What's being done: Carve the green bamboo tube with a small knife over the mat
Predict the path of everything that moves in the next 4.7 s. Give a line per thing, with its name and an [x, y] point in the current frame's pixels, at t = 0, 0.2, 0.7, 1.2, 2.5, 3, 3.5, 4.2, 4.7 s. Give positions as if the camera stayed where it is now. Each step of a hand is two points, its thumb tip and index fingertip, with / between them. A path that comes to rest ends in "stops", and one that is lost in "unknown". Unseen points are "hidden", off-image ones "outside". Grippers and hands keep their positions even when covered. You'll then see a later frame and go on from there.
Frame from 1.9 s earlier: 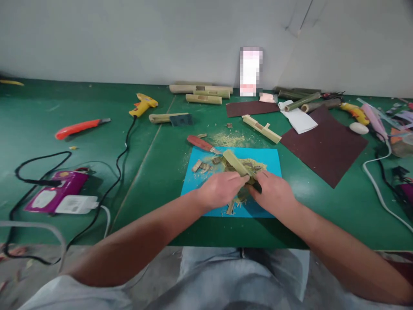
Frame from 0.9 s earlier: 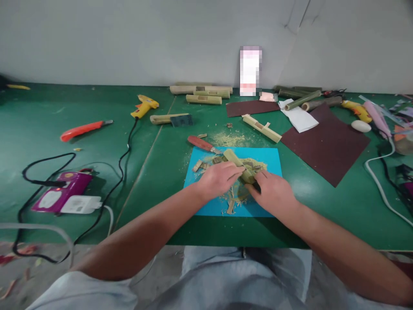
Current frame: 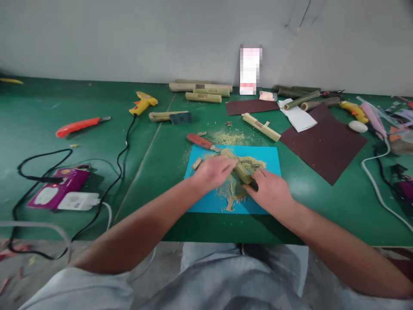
small thin knife: [230, 164] [231, 168] [224, 153] [241, 176] [242, 173] [233, 168] [234, 169] [248, 179] [235, 165]
left hand: [234, 164]/[238, 162] [231, 162]/[236, 161] [230, 161]/[234, 159] [241, 175]/[246, 172] [241, 177]/[244, 174] [236, 168]/[239, 166] [241, 174]/[245, 171] [243, 177]/[245, 177] [240, 172]/[244, 171]

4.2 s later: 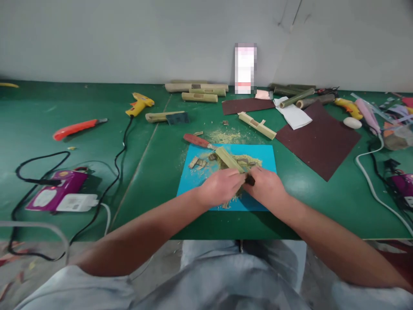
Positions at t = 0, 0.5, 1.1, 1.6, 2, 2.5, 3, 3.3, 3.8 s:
small thin knife: [243, 176] [230, 163] [238, 172] [222, 157] [241, 176] [226, 163] [219, 153] [226, 165] [239, 175]
left hand: [238, 174]/[240, 174] [235, 169]/[239, 168] [236, 172]/[239, 172] [230, 164]/[233, 162] [232, 171]/[236, 170] [230, 168]/[234, 166] [226, 161]/[231, 159] [227, 165]/[232, 162] [234, 175]/[235, 178]

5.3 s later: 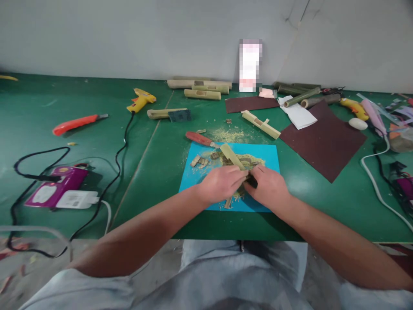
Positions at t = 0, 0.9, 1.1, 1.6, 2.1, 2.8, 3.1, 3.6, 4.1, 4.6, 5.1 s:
small thin knife: [245, 174] [246, 173] [236, 166] [241, 171] [245, 174] [233, 162] [241, 171] stops
left hand: [242, 175]/[246, 173] [243, 177]/[247, 174] [241, 175]/[244, 171] [240, 175]/[244, 171] [243, 179]/[248, 176] [234, 167]/[236, 165] [237, 173]/[241, 169] [237, 172]/[241, 165] [238, 172]/[243, 167] stops

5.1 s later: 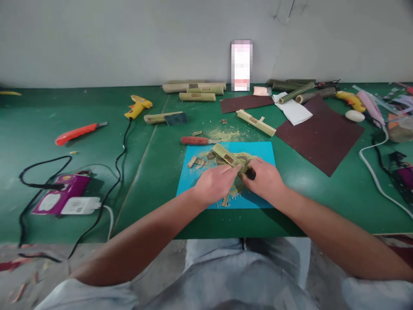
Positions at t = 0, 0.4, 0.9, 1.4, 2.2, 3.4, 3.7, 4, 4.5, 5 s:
small thin knife: [236, 169] [238, 166] [232, 161] [235, 162] [236, 164] [235, 166] [233, 165] [212, 148] [202, 145] [197, 147]
left hand: [236, 174]/[242, 166] [238, 172]/[243, 165] [233, 163]/[239, 156] [233, 167]/[241, 160] [235, 170]/[241, 163] [235, 171]/[241, 164] [234, 168]/[240, 161] [214, 148]/[221, 142] [206, 143]/[213, 136] [200, 144]/[208, 137]
right hand: [244, 173]/[250, 175] [244, 173]/[247, 174] [246, 170]/[249, 169] [243, 173]/[248, 172] [243, 172]/[246, 172] [242, 172]/[248, 171] [240, 175]/[247, 172] [253, 162]/[258, 165] [231, 147]/[237, 151] [217, 151]/[216, 146]

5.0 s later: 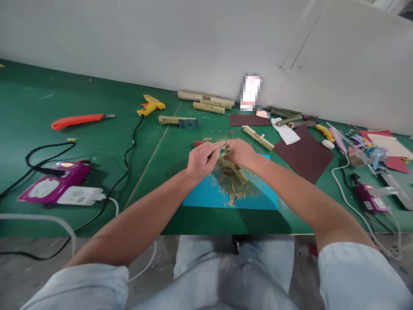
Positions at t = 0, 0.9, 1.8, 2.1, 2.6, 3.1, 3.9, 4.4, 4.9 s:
green bamboo tube: [234, 167] [245, 169] [237, 193] [238, 187] [238, 178] [238, 174] [240, 167] stops
small thin knife: [215, 152] [220, 154] [225, 162] [224, 161] [224, 161] [224, 160] [219, 155] [222, 160] [223, 164]
left hand: [218, 149]/[224, 144] [225, 153]/[231, 150] [229, 161]/[234, 159] [228, 160]/[234, 158] [228, 159]/[234, 158] [227, 159]/[233, 156] [223, 154]/[229, 150] [225, 159]/[230, 156] [227, 163]/[230, 161]
right hand: [224, 157]/[223, 153] [259, 163]/[260, 171] [248, 203]/[246, 196] [250, 191]/[248, 187] [248, 184]/[248, 178] [246, 175]/[247, 174] [250, 175]/[248, 171] [245, 171]/[247, 165] [239, 170]/[239, 168]

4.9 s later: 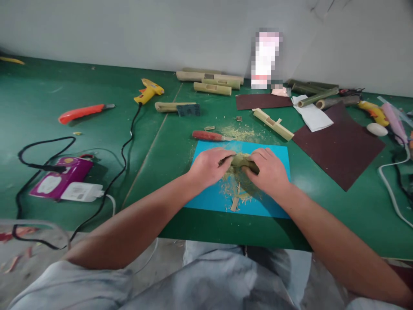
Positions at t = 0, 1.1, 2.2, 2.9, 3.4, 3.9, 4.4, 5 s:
small thin knife: [226, 158] [227, 159] [227, 154] [227, 155] [239, 164] [228, 152] [243, 171] [227, 153]
left hand: [231, 158]/[236, 155] [232, 159]/[237, 154] [232, 153]/[236, 151] [237, 160]/[239, 158] [242, 164]/[247, 161] [232, 151]/[235, 148] [245, 169]/[248, 165] [233, 154]/[236, 151]
right hand: [246, 166]/[247, 164] [258, 172]/[260, 168] [256, 175]/[260, 176] [255, 175]/[259, 176] [255, 175]/[259, 174] [257, 178]/[262, 176] stops

